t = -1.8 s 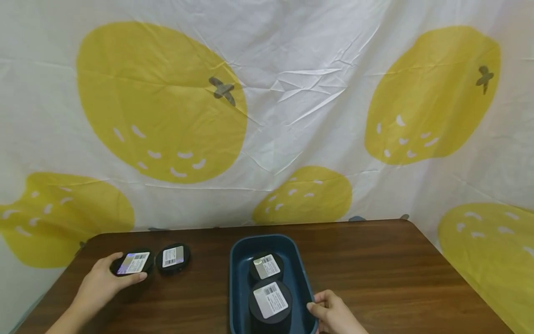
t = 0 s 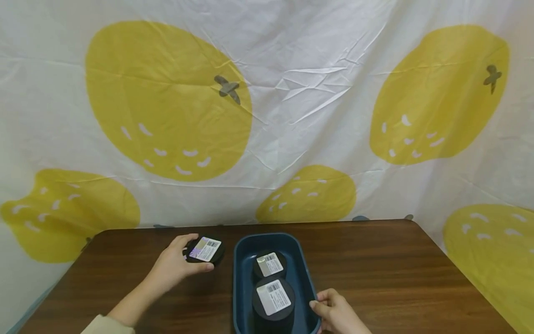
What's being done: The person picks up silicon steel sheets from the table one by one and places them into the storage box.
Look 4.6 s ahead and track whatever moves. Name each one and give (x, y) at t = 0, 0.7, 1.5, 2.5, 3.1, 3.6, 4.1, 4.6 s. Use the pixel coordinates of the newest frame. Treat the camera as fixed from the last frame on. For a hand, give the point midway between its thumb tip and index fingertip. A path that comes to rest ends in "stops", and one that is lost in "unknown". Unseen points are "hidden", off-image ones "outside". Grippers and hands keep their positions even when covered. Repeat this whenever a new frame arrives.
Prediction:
black round disc with barcode label: (204, 250) (247, 251) (264, 254) (270, 259) stops
left hand: (207, 242) (245, 243) (261, 247) (266, 253) (265, 253) (266, 253) (264, 250) (256, 243)

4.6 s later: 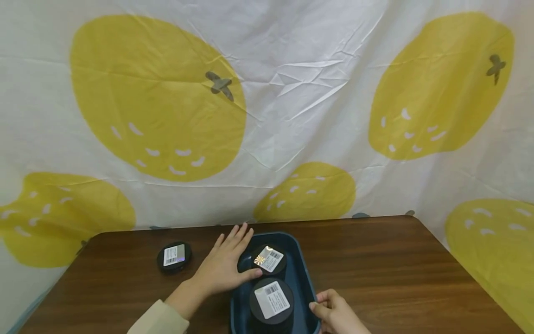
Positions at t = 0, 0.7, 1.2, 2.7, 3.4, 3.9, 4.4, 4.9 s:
left hand: (254, 243) (233, 251) (217, 249) (172, 245) (176, 250) stops

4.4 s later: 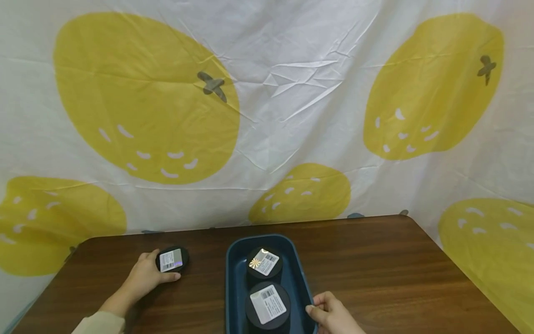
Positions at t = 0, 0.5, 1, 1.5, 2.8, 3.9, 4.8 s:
black round disc with barcode label: (171, 261) (168, 261) (175, 260) (187, 257) (229, 257) (262, 258) (264, 258)
left hand: (172, 256) (171, 257) (177, 255) (188, 251) (228, 250) (256, 252) (257, 252)

